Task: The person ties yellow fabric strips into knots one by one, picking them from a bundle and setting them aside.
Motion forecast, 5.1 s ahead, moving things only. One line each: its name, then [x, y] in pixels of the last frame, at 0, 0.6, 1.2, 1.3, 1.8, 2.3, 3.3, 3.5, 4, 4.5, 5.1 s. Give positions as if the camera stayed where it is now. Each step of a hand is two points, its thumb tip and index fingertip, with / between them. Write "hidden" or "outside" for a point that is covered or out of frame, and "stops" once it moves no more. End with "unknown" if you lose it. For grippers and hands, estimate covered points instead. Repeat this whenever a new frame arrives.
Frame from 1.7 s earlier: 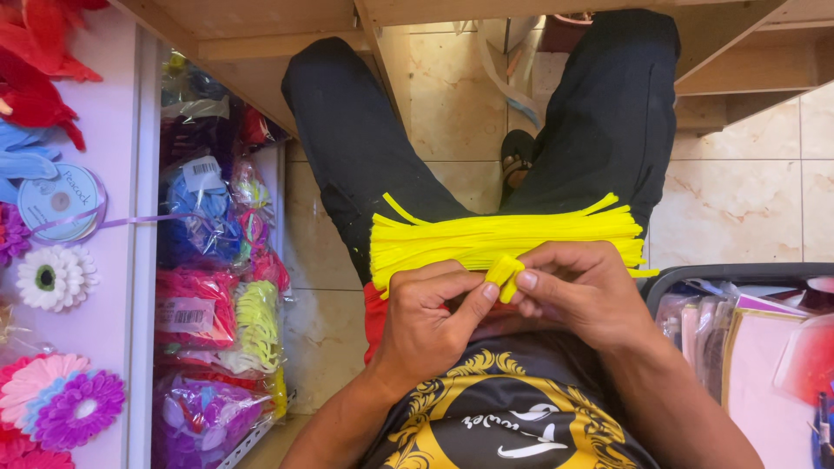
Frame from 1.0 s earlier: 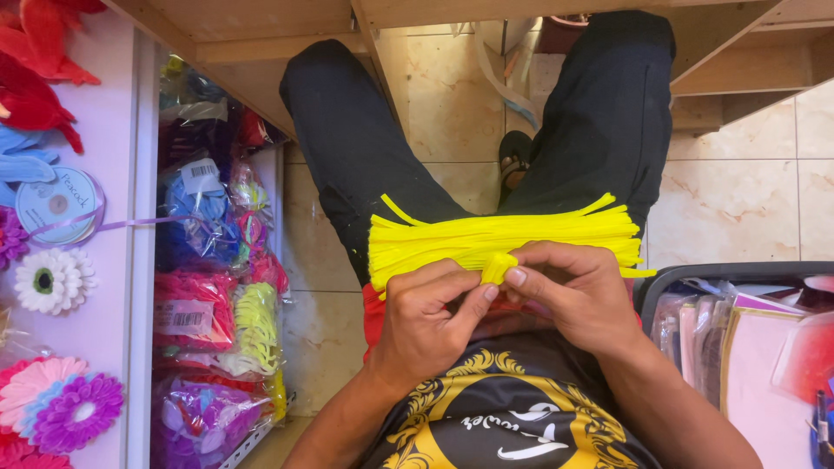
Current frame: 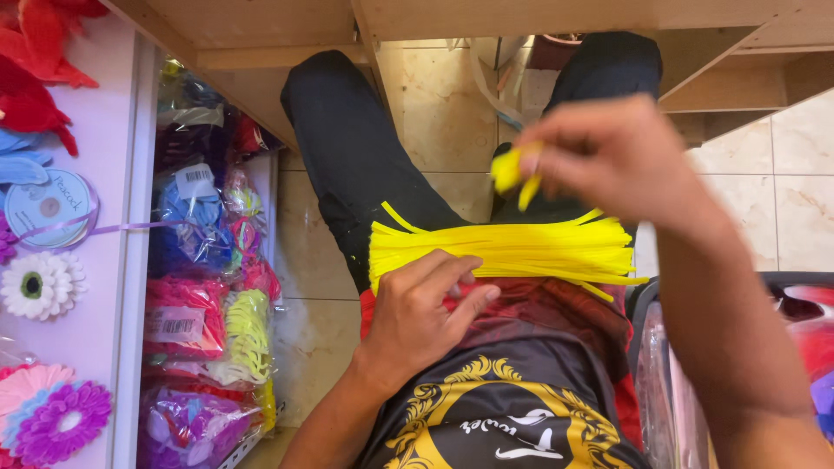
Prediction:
yellow pipe cleaner: hidden hidden hidden hidden [502, 312] [588, 263] [496, 336] [486, 296] [453, 287] [457, 291] [488, 330]
left hand: [497, 289]/[482, 266] [450, 277]/[464, 265] [460, 273]/[459, 271] [457, 277]/[455, 273] [370, 296]/[379, 276] [379, 264]/[404, 263] [485, 281]/[490, 281] [455, 264]/[465, 267] [422, 252]/[429, 252] [414, 242]/[425, 238] [466, 266]/[474, 269]
right hand: [520, 164]/[516, 156] [508, 134]/[505, 107] [506, 268]/[502, 271] [517, 266]/[513, 270] [600, 343]/[587, 361] [726, 233]/[706, 223] [495, 307]/[489, 297] [520, 289]/[469, 297] [502, 334]/[469, 341] [506, 317]/[470, 305] [492, 354]/[481, 346]

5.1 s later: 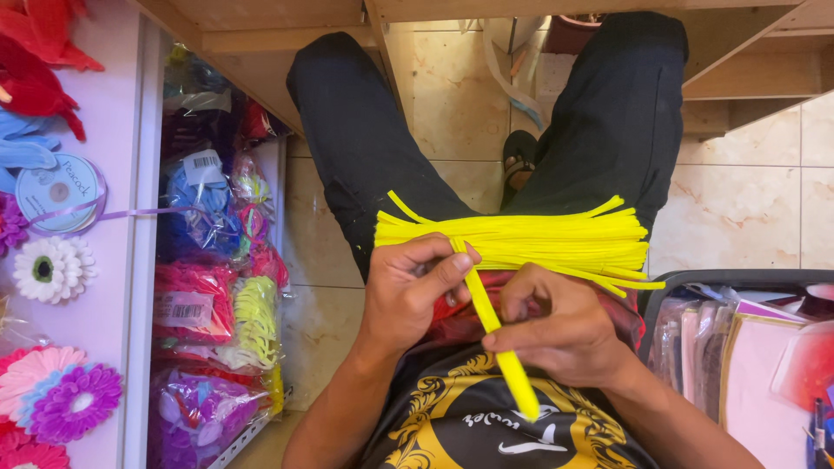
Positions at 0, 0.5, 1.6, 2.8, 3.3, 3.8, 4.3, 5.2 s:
yellow pipe cleaner: [491, 326] [499, 291] [486, 287] [509, 280] [500, 287] [495, 279] [494, 289] [511, 280]
left hand: [470, 259]/[478, 262] [488, 280]/[508, 278] [482, 261]/[489, 276] [498, 271]/[501, 276] [502, 276]/[500, 274] [512, 287]/[500, 280] [489, 273]/[493, 278] [498, 293]/[494, 301]
right hand: [495, 351]/[484, 342] [489, 317]/[499, 325] [485, 306]/[479, 312] [531, 262]/[542, 226] [503, 285]/[505, 274] [501, 300]/[505, 280] [497, 298]/[493, 279] [536, 280]/[533, 265]

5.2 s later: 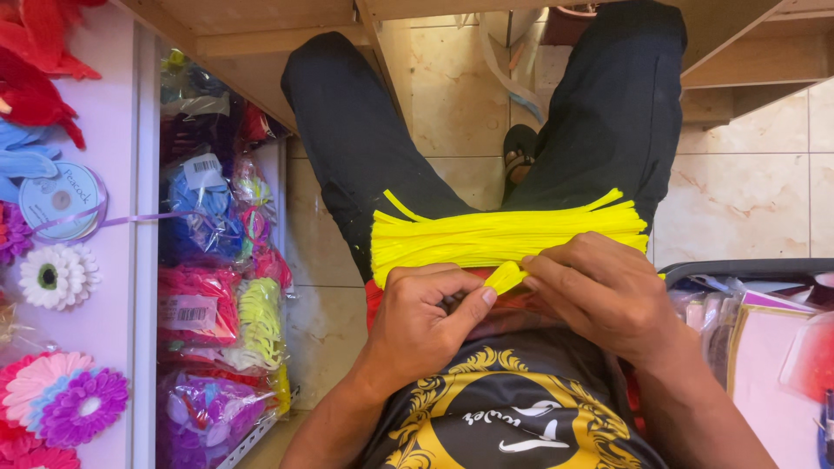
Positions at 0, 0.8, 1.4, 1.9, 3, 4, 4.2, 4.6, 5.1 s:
yellow pipe cleaner: hidden hidden hidden hidden hidden [503, 324] [532, 265] [490, 312] [486, 305]
left hand: [492, 291]/[490, 299] [494, 281]/[496, 293] [493, 277]/[489, 291] [501, 296]/[499, 313] [425, 271]/[422, 264] [310, 261]/[331, 260] [354, 245]/[364, 233] [490, 279]/[485, 273] [484, 279]/[455, 302]
right hand: [531, 277]/[528, 262] [520, 290]/[510, 289] [507, 267]/[508, 259] [507, 273]/[514, 283] outside [632, 359]/[607, 377] [659, 299]/[643, 281] [498, 297]/[490, 285] [497, 300]/[485, 287]

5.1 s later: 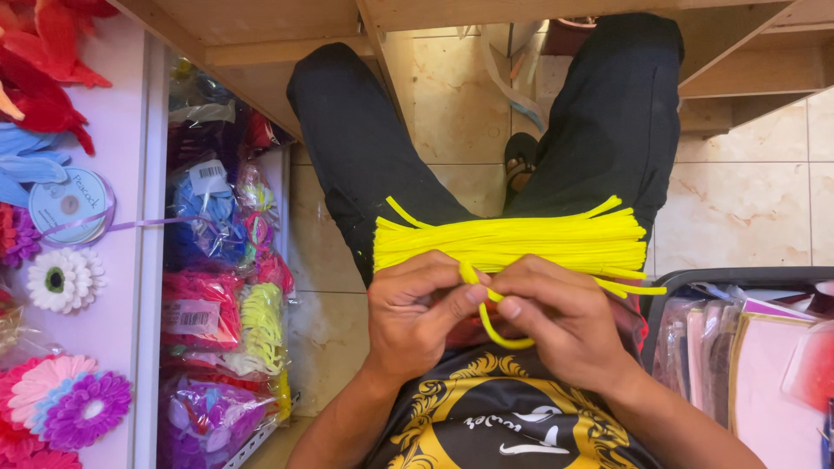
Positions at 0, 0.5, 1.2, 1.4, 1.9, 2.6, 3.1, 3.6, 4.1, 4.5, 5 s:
yellow pipe cleaner: [487, 310] [459, 285] [447, 284] [444, 283] [454, 303] [489, 296] [497, 287] [486, 280] [473, 277] [468, 275] [476, 282]
left hand: [485, 284]/[457, 307] [429, 255]/[432, 255] [395, 241]/[412, 243] [401, 244]/[406, 233] [420, 236]/[420, 232] [492, 275]/[491, 265] [494, 281]/[509, 273] [485, 265]/[493, 264] [476, 265]/[473, 261] [458, 252]/[463, 254] [460, 255]/[459, 253]
right hand: [498, 305]/[487, 292] [503, 318]/[473, 334] [499, 328]/[483, 338] [498, 333]/[483, 343] [505, 318]/[477, 299] [479, 332]/[478, 324] [481, 316]/[489, 320] [483, 312]/[489, 312] [478, 300]/[468, 287] [479, 297]/[470, 312] [501, 283]/[484, 279]

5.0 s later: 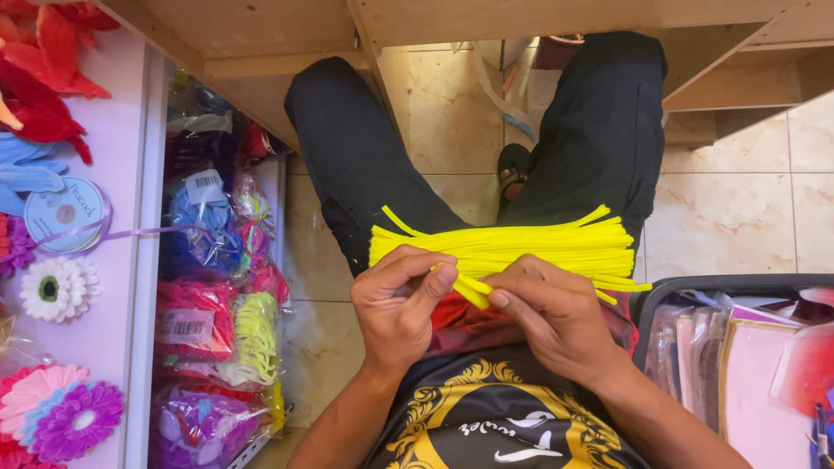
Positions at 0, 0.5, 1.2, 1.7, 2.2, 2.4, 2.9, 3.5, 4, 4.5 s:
yellow pipe cleaner: [469, 288] [487, 285] [490, 293] [481, 286] [485, 290] [488, 307] [497, 289] [494, 284] [489, 279] [496, 287]
left hand: [453, 262]/[453, 260] [469, 272]/[469, 274] [489, 286]/[484, 279] [489, 289]/[486, 282] [478, 280]/[482, 282] [481, 303]/[485, 300] [484, 308]/[477, 321] [482, 293]/[483, 307] [485, 296]/[485, 307] [492, 304]/[477, 328]
right hand: [494, 289]/[477, 285] [527, 282]/[522, 259] [492, 295]/[494, 282] [488, 307]/[490, 288] [486, 295]/[482, 294] [500, 309]/[488, 308] [520, 294]/[516, 271] [514, 286]/[496, 286] [503, 284]/[494, 281] [487, 299]/[478, 271]

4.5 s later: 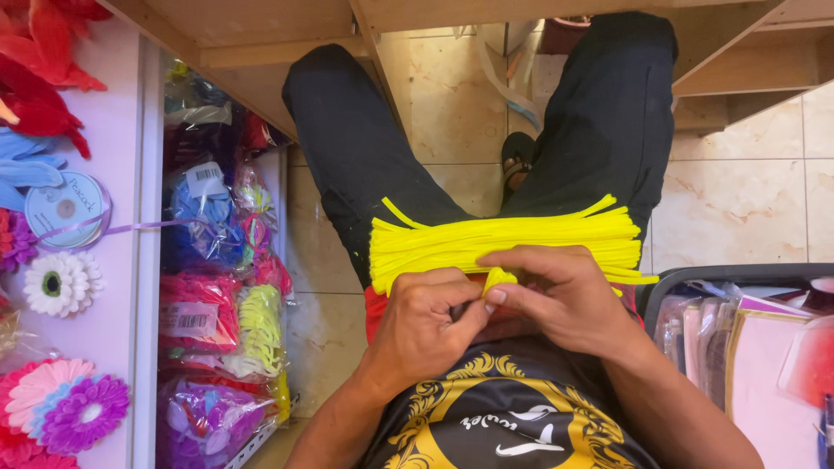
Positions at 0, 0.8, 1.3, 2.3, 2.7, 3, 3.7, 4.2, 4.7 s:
yellow pipe cleaner: [498, 281] [498, 288] [602, 31] hidden hidden hidden hidden hidden hidden
yellow pipe cleaner: hidden hidden hidden [482, 290] [441, 313] [491, 325] [490, 331] [471, 286] [457, 282]
left hand: [493, 299]/[478, 323] [486, 303]/[481, 300] [432, 274]/[438, 259] [435, 314]/[428, 307] [280, 284]/[296, 273] [329, 259]/[349, 244] [490, 287]/[492, 286] [441, 254]/[450, 276] [429, 255]/[437, 247]
right hand: [489, 294]/[479, 265] [495, 282]/[493, 283] outside/[599, 13] [500, 285]/[497, 282] [553, 346]/[531, 333] [622, 358]/[582, 356] [484, 305]/[489, 294] [506, 289]/[464, 301] [504, 329]/[476, 326]

